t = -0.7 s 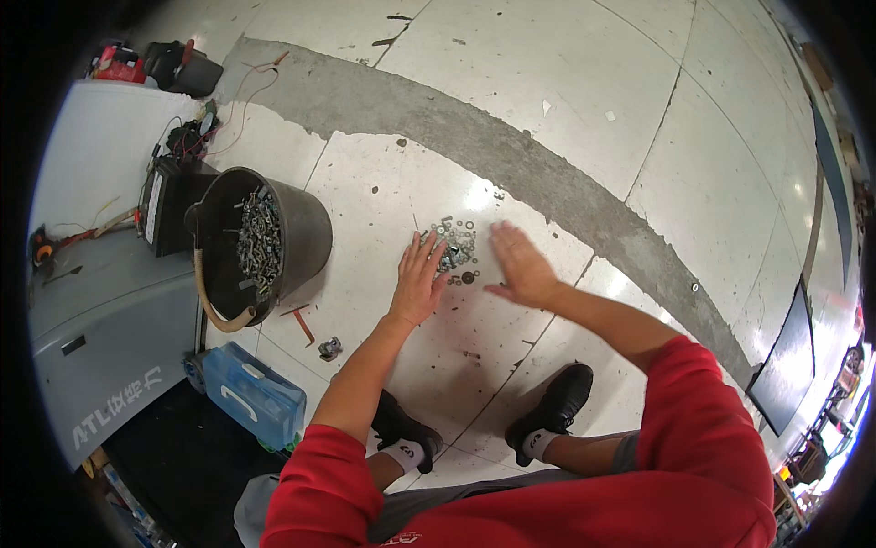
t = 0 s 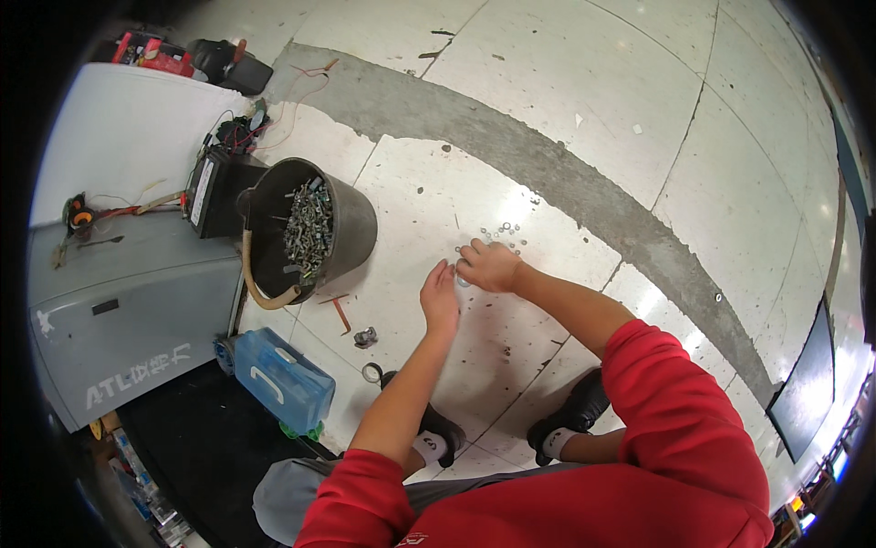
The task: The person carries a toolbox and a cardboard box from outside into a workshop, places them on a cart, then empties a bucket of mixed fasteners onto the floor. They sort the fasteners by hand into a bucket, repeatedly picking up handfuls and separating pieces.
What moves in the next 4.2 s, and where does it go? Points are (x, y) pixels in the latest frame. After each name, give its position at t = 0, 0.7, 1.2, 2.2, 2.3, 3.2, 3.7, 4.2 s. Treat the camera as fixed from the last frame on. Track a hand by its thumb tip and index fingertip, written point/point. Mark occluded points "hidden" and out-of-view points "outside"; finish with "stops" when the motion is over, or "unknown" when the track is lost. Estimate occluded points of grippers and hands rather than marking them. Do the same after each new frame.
handful of mixed metal fasteners: (469, 263) (248, 323) hidden hidden hidden hidden hidden hidden
handful of mixed metal fasteners: hidden (354, 344) (354, 344) (462, 262) (467, 255) (460, 308) (328, 320) (270, 274)
left hand: (446, 274)/(443, 263) (356, 388)/(347, 379) (332, 354)/(334, 348) (451, 257)/(455, 252) (457, 252)/(462, 249) (445, 280)/(470, 273) (312, 286)/(318, 310) (286, 273)/(283, 265)
right hand: (468, 277)/(469, 265) (212, 309)/(222, 324) (305, 288)/(308, 259) (459, 269)/(455, 233) (467, 264)/(465, 245) (437, 331)/(442, 320) (490, 223)/(490, 204) (449, 244)/(443, 232)

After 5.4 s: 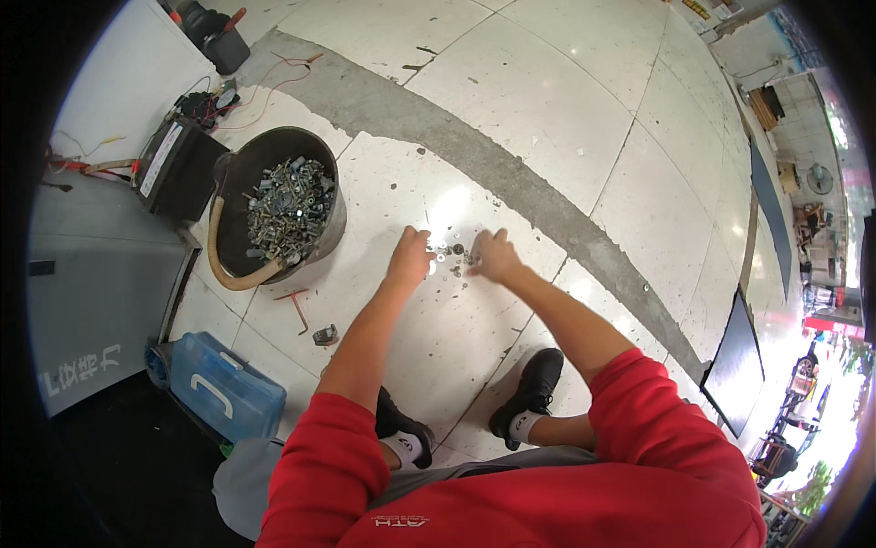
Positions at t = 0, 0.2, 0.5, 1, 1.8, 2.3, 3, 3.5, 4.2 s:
handful of metal washers and nuts: (456, 253) (524, 273) (444, 271) (341, 287) (341, 302) (344, 312) (352, 305) (351, 316) (272, 265)
left hand: (433, 252)/(435, 239) (559, 289)/(560, 283) (447, 284)/(444, 281) (309, 279)/(311, 280) (307, 296)/(311, 298) (313, 301)/(317, 305) (320, 295)/(322, 298) (323, 304)/(322, 311) (267, 278)/(272, 284)
right hand: (480, 270)/(487, 240) (576, 292)/(575, 280) (446, 286)/(446, 280) (306, 289)/(304, 284) (320, 283)/(320, 279) (321, 297)/(320, 287) (321, 306)/(320, 303) (331, 300)/(331, 298) (320, 304)/(319, 301)

